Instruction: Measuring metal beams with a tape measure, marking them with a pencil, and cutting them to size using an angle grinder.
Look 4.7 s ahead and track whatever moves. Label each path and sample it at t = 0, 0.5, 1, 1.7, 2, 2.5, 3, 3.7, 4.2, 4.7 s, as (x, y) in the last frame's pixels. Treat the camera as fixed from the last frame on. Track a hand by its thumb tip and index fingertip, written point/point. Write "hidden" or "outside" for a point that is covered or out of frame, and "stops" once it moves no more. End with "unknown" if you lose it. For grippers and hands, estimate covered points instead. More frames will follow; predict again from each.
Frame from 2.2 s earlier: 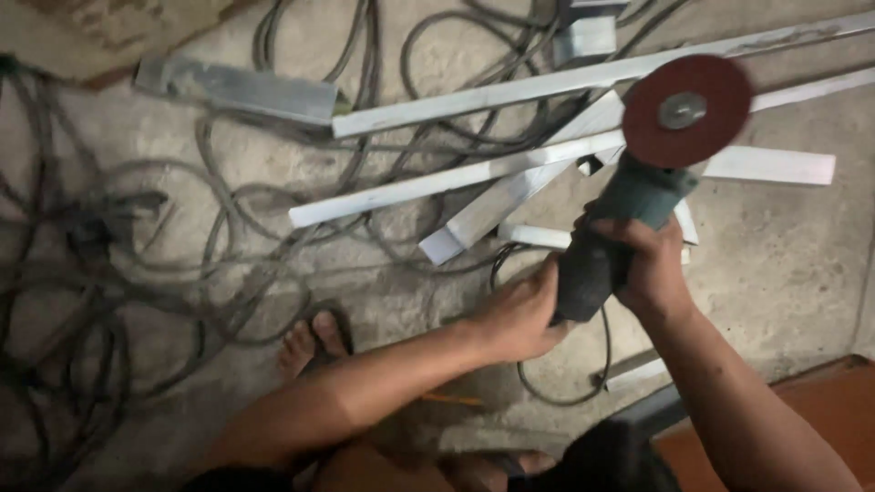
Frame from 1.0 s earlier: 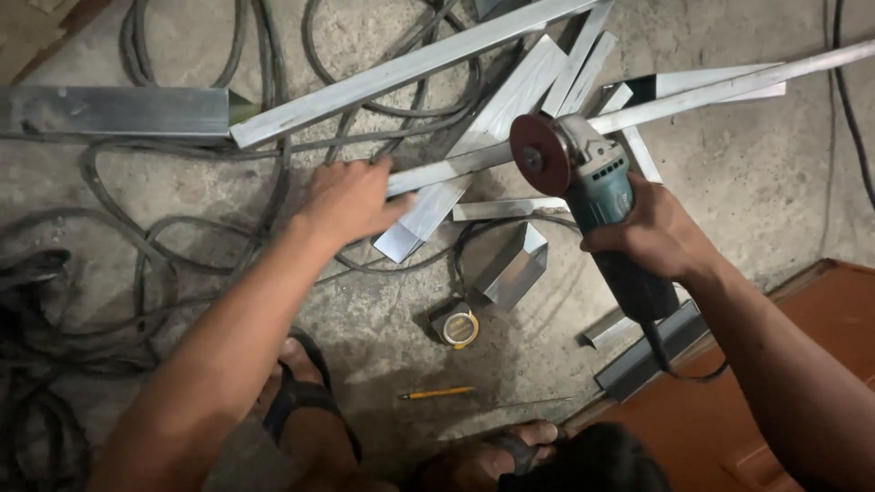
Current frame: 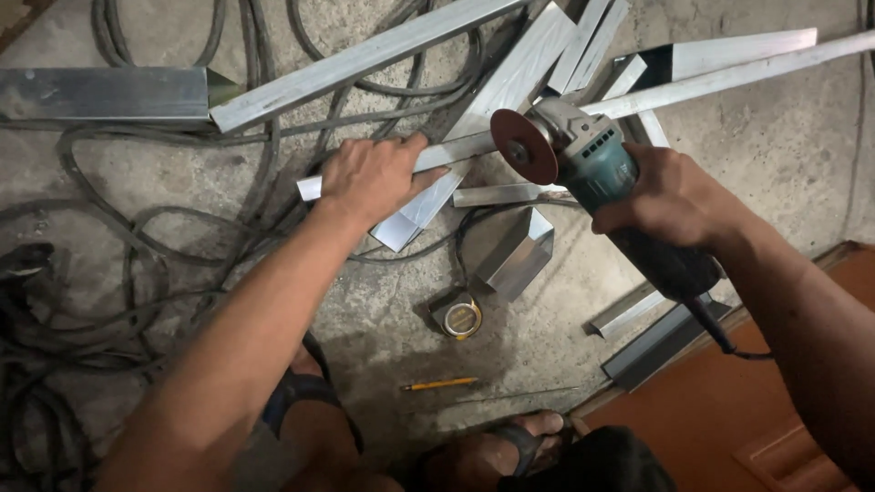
teal angle grinder with red disc: (607, 180) (602, 181) (600, 179) (599, 175) (602, 171) (600, 166) (595, 161) (595, 153) stops
right hand: (595, 227)/(594, 192) (592, 226)/(591, 195) (589, 230)/(594, 198) (591, 222)/(596, 191) (596, 223)/(599, 191) (593, 216)/(595, 166) (587, 208)/(588, 185) (585, 197)/(584, 187) (583, 202)/(589, 176) (582, 204)/(594, 180)

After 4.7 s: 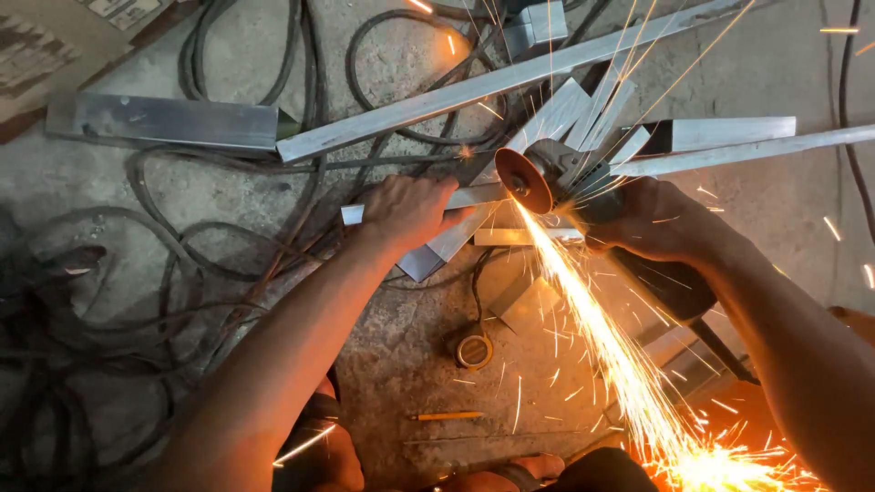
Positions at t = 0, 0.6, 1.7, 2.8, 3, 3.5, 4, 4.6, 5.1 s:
teal angle grinder with red disc: (603, 204) (596, 199) (599, 198) (662, 232) (653, 251) (613, 259) (612, 249) stops
long narrow square metal tube: (637, 168) (641, 167) (649, 168) (685, 172) (670, 180) (626, 152) (624, 153) (633, 151) (639, 151)
left hand: (470, 211)/(446, 191) (467, 207)/(449, 186) (473, 213)/(448, 188) (459, 229)/(432, 209) (485, 222)/(440, 206) (483, 223)/(442, 215) (475, 226)/(442, 217) stops
right hand: (595, 249)/(605, 229) (577, 242)/(598, 226) (587, 246)/(603, 226) (639, 268)/(654, 233) (625, 287)/(643, 251) (573, 291)/(609, 260) (566, 281)/(604, 254) (576, 279)/(612, 251) (569, 281)/(607, 256)

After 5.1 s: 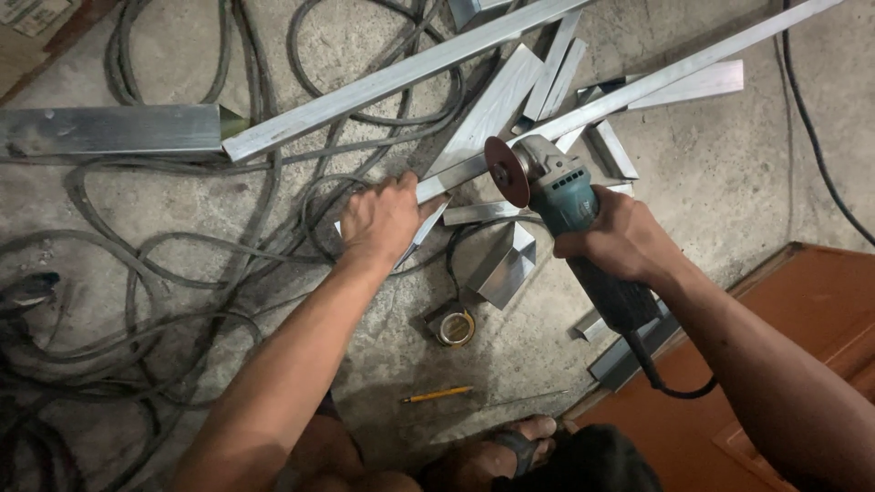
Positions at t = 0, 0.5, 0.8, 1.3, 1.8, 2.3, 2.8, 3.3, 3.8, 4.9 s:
teal angle grinder with red disc: (574, 215) (574, 212) (576, 209) (572, 202) (573, 197) (589, 188) (577, 204) (576, 203) (575, 200) (569, 198)
long narrow square metal tube: (591, 112) (597, 110) (601, 111) (588, 117) (587, 119) (584, 122) (591, 115) (617, 106) stops
right hand: (534, 249)/(571, 221) (538, 246)/(568, 219) (546, 250)/(570, 220) (548, 237)/(569, 214) (546, 236)/(567, 211) (553, 225)/(582, 194) (539, 246)/(571, 212) (539, 247)/(568, 218) (550, 239)/(571, 221) (546, 233)/(572, 217)

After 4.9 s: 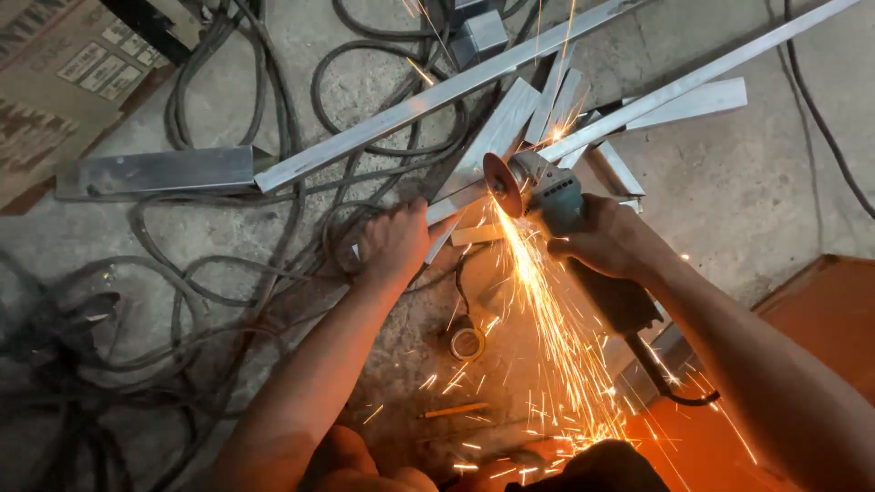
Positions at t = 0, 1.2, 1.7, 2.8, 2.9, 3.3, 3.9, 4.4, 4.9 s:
teal angle grinder with red disc: (565, 213) (567, 198) (568, 203) (567, 202) (568, 204) (575, 209) (585, 205) (575, 190) (564, 184)
long narrow square metal tube: (607, 124) (587, 134) (592, 132) (607, 122) (608, 125) (614, 122) (588, 120) stops
left hand: (454, 222)/(418, 217) (444, 226)/(414, 214) (453, 218)/(413, 217) (455, 223)/(415, 215) (458, 216)/(417, 211) (447, 227)/(416, 213) (434, 201)/(413, 194) (453, 211)/(416, 206) (449, 214)/(415, 208)
right hand: (542, 246)/(571, 231) (541, 234)/(562, 207) (541, 241)/(568, 214) (545, 241)/(564, 216) (547, 241)/(564, 218) (553, 245)/(576, 215) (550, 240)/(576, 212) (543, 228)/(573, 199) (538, 223)/(568, 202)

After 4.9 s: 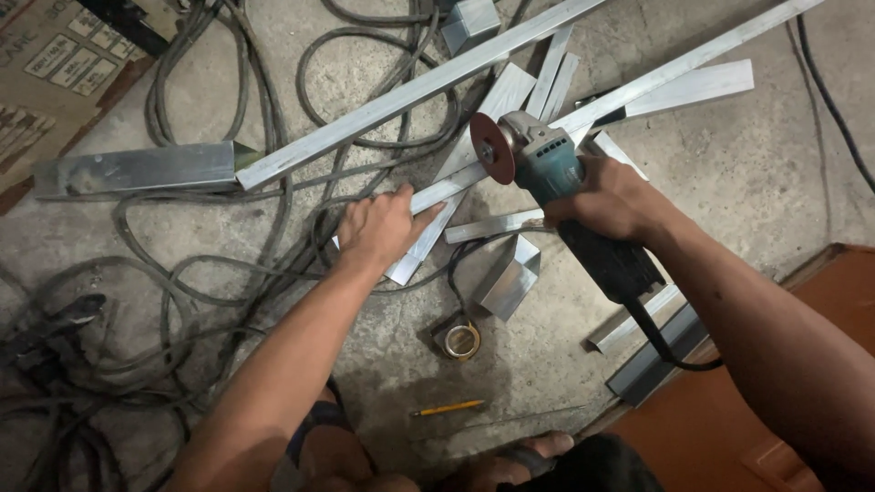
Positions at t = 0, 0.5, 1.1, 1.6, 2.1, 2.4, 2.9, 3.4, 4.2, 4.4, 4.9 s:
left hand: (441, 211)/(406, 205) (439, 214)/(405, 206) (440, 205)/(406, 201) (442, 203)/(407, 194) (442, 205)/(406, 206) (444, 203)/(406, 210) (441, 201)/(405, 196) (441, 205)/(403, 212) (442, 208)/(406, 205) (441, 200)/(404, 186) (438, 209)/(405, 195)
right hand: (531, 221)/(564, 197) (528, 215)/(563, 203) (535, 222)/(565, 208) (537, 219)/(560, 217) (544, 224)/(571, 226) (538, 228)/(564, 215) (546, 232)/(571, 219) (548, 235)/(569, 213) (540, 226)/(566, 199) (538, 232)/(569, 206) (531, 226)/(558, 189)

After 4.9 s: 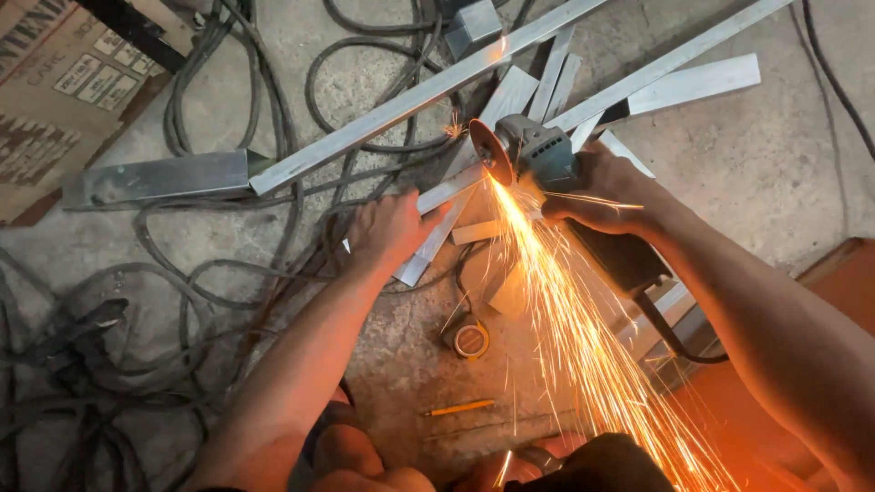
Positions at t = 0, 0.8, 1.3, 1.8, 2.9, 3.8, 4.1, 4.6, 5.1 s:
teal angle grinder with red disc: (559, 171) (560, 175) (563, 179) (564, 180) (589, 186) (587, 227) (570, 241) (549, 238) (549, 249)
long narrow square metal tube: (577, 115) (579, 113) (583, 111) (589, 107) (587, 102) (571, 118) (561, 115) (553, 127) (551, 128)
left hand: (444, 209)/(412, 196) (449, 208)/(410, 219) (449, 208)/(414, 215) (447, 205)/(414, 215) (453, 211)/(417, 211) (448, 229)/(433, 213) (437, 231)/(432, 207) (450, 225)/(435, 210) (448, 227)/(435, 214)
right hand: (535, 222)/(562, 186) (537, 220)/(563, 194) (539, 219)/(562, 200) (550, 220)/(566, 204) (567, 231)/(589, 202) (547, 242)/(571, 235) (521, 257)/(563, 251) (502, 254)/(543, 244) (503, 264)/(544, 253)

